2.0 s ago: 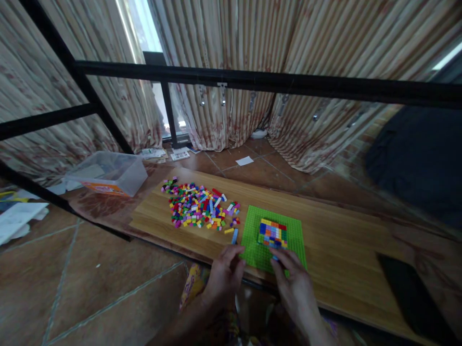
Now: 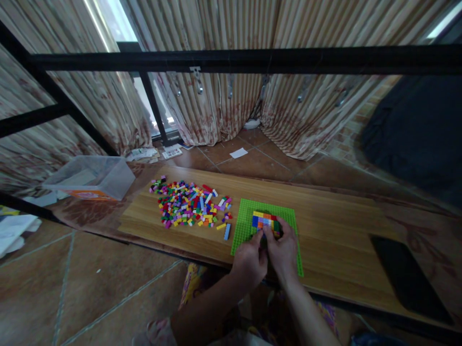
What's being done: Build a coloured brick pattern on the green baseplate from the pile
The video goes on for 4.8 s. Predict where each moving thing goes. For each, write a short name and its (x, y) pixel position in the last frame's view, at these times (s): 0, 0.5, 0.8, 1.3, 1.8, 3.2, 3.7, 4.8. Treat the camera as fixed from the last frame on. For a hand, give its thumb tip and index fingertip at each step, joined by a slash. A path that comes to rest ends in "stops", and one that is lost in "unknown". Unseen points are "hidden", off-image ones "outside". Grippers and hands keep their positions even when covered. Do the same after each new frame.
left hand: (264, 252)/(264, 231) (263, 252)/(262, 230) (236, 239)/(237, 225) (219, 214)/(223, 210) (221, 209)/(222, 203) (260, 235)/(261, 228) (255, 231)/(257, 229) (254, 226)/(252, 217)
right hand: (267, 226)/(275, 217) (268, 227)/(276, 217) (304, 235)/(304, 228) (302, 238)/(300, 233) stops

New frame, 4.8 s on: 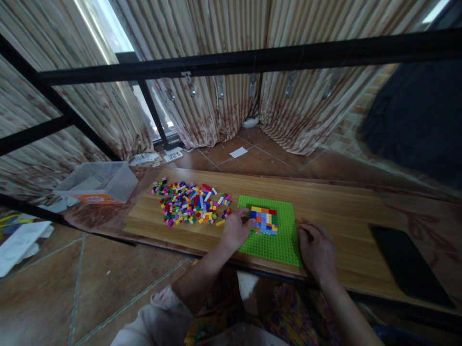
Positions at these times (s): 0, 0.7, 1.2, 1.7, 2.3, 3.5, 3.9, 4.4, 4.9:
left hand: (253, 221)/(251, 212) (254, 221)/(250, 214) (215, 233)/(218, 231) (208, 227)/(212, 222) (214, 219)/(218, 219) (257, 225)/(258, 228) (259, 225)/(260, 227) (255, 222)/(256, 220) (252, 234)/(259, 220)

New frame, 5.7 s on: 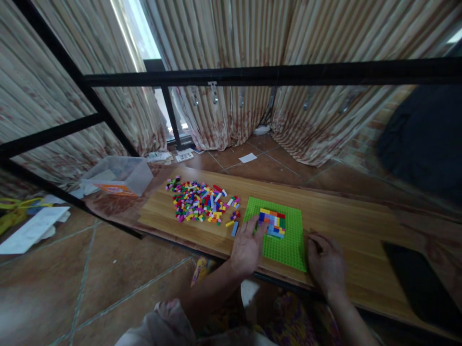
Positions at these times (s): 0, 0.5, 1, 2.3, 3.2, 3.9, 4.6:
small lime green brick: hidden hidden hidden hidden hidden (249, 253) (227, 259)
left hand: (259, 241)/(268, 224) (220, 237)/(226, 228) (204, 224)/(207, 214) (205, 216)/(209, 213) (210, 217)/(212, 214) (251, 256)/(244, 253) (231, 261)/(229, 259)

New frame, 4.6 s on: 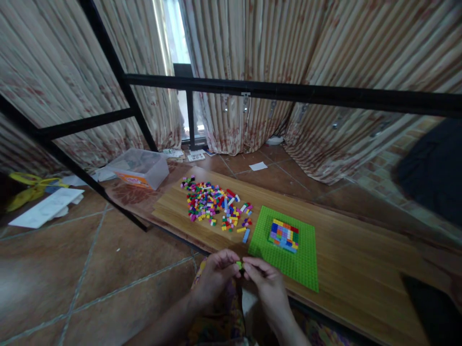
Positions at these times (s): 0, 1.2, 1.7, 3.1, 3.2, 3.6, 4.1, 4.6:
small lime green brick: (239, 264) (271, 259) (277, 237) stops
left hand: (244, 267)/(241, 264) (268, 262)/(276, 261) (265, 247)/(272, 236) (266, 248)/(273, 238) (266, 248)/(273, 238) (266, 248)/(273, 239) (246, 237)/(252, 226) (241, 231)/(245, 230)
right hand: (246, 262)/(242, 261) (276, 264)/(269, 260) (282, 239)/(278, 237) (288, 236)/(289, 230) (288, 234)/(291, 227) (280, 234)/(286, 227) (288, 236)/(292, 229) (313, 257)/(310, 251)

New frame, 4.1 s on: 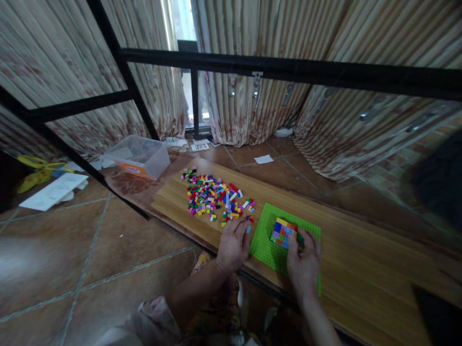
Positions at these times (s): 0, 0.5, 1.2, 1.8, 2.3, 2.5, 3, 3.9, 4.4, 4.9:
long yellow brick: (244, 227) (246, 227) (279, 240) stops
long light blue brick: (248, 229) (248, 229) (248, 229) (248, 229) (248, 229) (248, 229) (248, 229) (239, 229) (233, 227) (233, 227)
left hand: (247, 235)/(253, 225) (242, 228)/(247, 228) (268, 240)/(276, 238) (272, 234)/(277, 232) (273, 232)/(278, 233) (273, 232)/(277, 233) (234, 235)/(239, 231) (231, 232)/(236, 231) (221, 223)/(226, 219) (235, 199)/(240, 193)
right hand: (293, 238)/(297, 230) (318, 263)/(315, 255) (287, 247)/(280, 243) (285, 243)/(280, 240) (284, 248)/(281, 242) (284, 249)/(281, 242) (284, 273)/(282, 263) (280, 279)/(277, 270) (325, 285)/(325, 275) (324, 284)/(323, 272)

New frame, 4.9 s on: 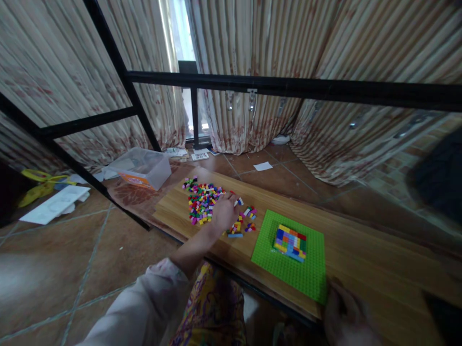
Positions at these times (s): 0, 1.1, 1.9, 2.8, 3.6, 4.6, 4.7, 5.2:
white brick: hidden (275, 259) (264, 278) hidden hidden hidden hidden hidden
long light blue brick: hidden hidden hidden hidden hidden (291, 262) (297, 255) (294, 253)
left hand: (236, 206)/(241, 200) (260, 239)/(255, 247) (231, 211)/(228, 206) unknown
right hand: (332, 294)/(329, 280) (319, 283)/(313, 273) (265, 275)/(263, 266) (260, 254)/(253, 247) (265, 262)/(257, 257) (305, 272)/(297, 265) (310, 266)/(301, 260) (306, 259)/(298, 253)

